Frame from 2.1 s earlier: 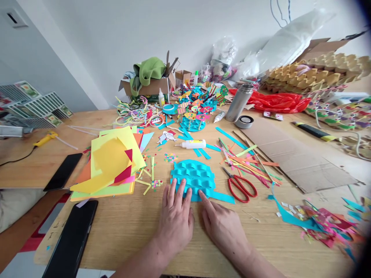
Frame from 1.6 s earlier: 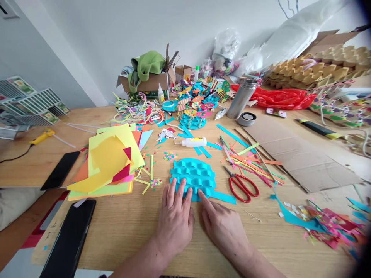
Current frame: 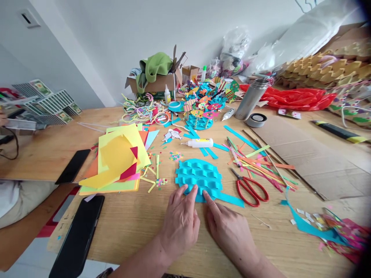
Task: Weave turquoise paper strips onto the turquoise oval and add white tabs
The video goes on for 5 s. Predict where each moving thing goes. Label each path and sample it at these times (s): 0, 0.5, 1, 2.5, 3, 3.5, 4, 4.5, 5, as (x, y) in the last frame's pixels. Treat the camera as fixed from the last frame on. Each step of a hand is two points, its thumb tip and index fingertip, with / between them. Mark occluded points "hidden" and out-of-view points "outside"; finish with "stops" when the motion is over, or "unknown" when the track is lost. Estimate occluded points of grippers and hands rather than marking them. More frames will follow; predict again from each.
left hand: (191, 210)/(198, 187) (192, 210)/(200, 188) (202, 215)/(215, 193) (199, 214)/(213, 192) (199, 214)/(212, 193) (200, 214)/(212, 193) (195, 210)/(203, 189) (177, 194)/(176, 175) (178, 200)/(182, 176)
right hand: (210, 208)/(204, 193) (211, 209)/(204, 193) (227, 211)/(219, 192) (222, 210)/(215, 194) (222, 210)/(214, 193) (224, 210)/(215, 194) (224, 208)/(215, 194) (218, 213)/(209, 194) (211, 212)/(204, 191)

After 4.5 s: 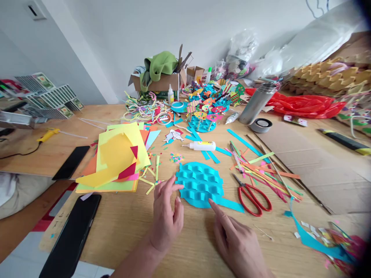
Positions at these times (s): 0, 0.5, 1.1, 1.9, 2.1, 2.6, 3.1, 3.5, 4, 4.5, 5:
turquoise woven paper oval: (200, 185) (200, 185) (200, 185) (200, 185) (200, 185) (200, 185) (200, 185) (198, 185) (210, 179) (204, 168) (196, 172)
left hand: (176, 198)/(176, 178) (177, 204)/(182, 180) (177, 202)/(181, 178) (173, 191)/(172, 173) (172, 185)/(167, 172) (165, 181)/(161, 170) (168, 183)/(166, 174) (168, 181)/(169, 176) (154, 172)/(161, 169) (177, 165)/(177, 155) (174, 167)/(169, 152)
right hand: (218, 221)/(209, 200) (210, 218)/(204, 196) (209, 218)/(204, 197) (220, 216)/(220, 202) (232, 214)/(231, 199) (218, 158)/(221, 163) (201, 160)/(202, 157) (199, 159)/(200, 158) (230, 161)/(226, 159) (231, 167)/(223, 165) (224, 172)/(217, 176)

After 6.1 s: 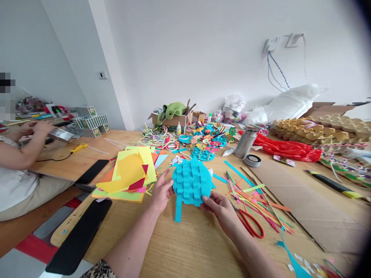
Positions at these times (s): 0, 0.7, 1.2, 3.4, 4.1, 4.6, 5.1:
turquoise woven paper oval: (192, 182) (191, 182) (191, 182) (197, 190) (198, 197) (200, 202) (201, 206)
left hand: (175, 179)/(170, 169) (175, 179)/(169, 169) (175, 181)/(169, 169) (180, 186)/(174, 170) (180, 187)/(175, 171) (181, 189)/(177, 172) (182, 192)/(179, 174)
right hand: (203, 196)/(200, 198) (205, 195)/(201, 200) (207, 193)/(202, 200) (209, 193)/(205, 195) (213, 191)/(212, 192) (217, 189)/(214, 188) (215, 190)/(215, 185)

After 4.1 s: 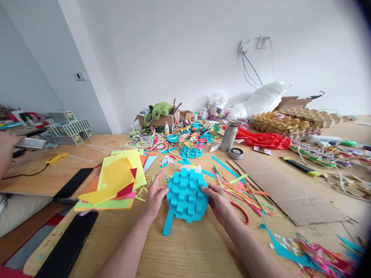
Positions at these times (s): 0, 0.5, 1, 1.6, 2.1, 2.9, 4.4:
turquoise woven paper oval: (187, 195) (189, 200) (190, 204) (188, 220) (186, 210) (178, 191) (183, 186)
left hand: (170, 188)/(164, 171) (170, 189)/(166, 173) (171, 192)/(168, 174) (177, 195)/(172, 176) (172, 190)/(166, 175) (163, 182)/(156, 174) (168, 186)/(161, 173)
right hand: (201, 187)/(200, 188) (205, 184)/(202, 184) (202, 186)/(203, 181) (195, 194)/(195, 188) (200, 184)/(195, 186) (195, 192)/(195, 183) (200, 187)/(200, 180)

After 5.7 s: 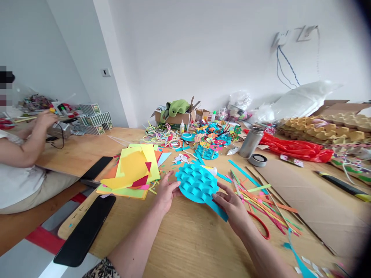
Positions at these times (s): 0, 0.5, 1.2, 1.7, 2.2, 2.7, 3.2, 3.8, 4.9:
turquoise woven paper oval: (197, 182) (189, 173) (190, 175) (194, 176) (200, 181) stops
right hand: (213, 193)/(214, 183) (218, 195)/(223, 184) (210, 202)/(205, 189) (210, 192)/(209, 192) (215, 192)/(221, 188) (215, 192)/(219, 186) (214, 192)/(218, 187) stops

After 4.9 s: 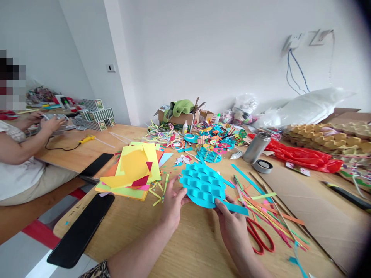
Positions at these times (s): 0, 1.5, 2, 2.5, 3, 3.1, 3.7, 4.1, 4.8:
turquoise woven paper oval: (202, 185) (206, 190) (208, 197) (209, 196) (204, 189) (203, 187) (214, 182) (225, 176) (225, 176)
left hand: (188, 187)/(178, 175) (193, 192)/(181, 175) (193, 193)/(182, 176) (193, 192)/(183, 174) (190, 187)/(180, 173) (189, 187)/(179, 173) (180, 176)/(183, 174) (182, 178)/(187, 179) (188, 184)/(186, 187)
right hand: (216, 198)/(220, 193) (230, 192)/(232, 182) (231, 192)/(230, 181) (232, 192)/(230, 181) (232, 192)/(227, 184) (229, 193)/(226, 185) (235, 193)/(238, 184) (244, 190)/(252, 181) (243, 190)/(251, 181)

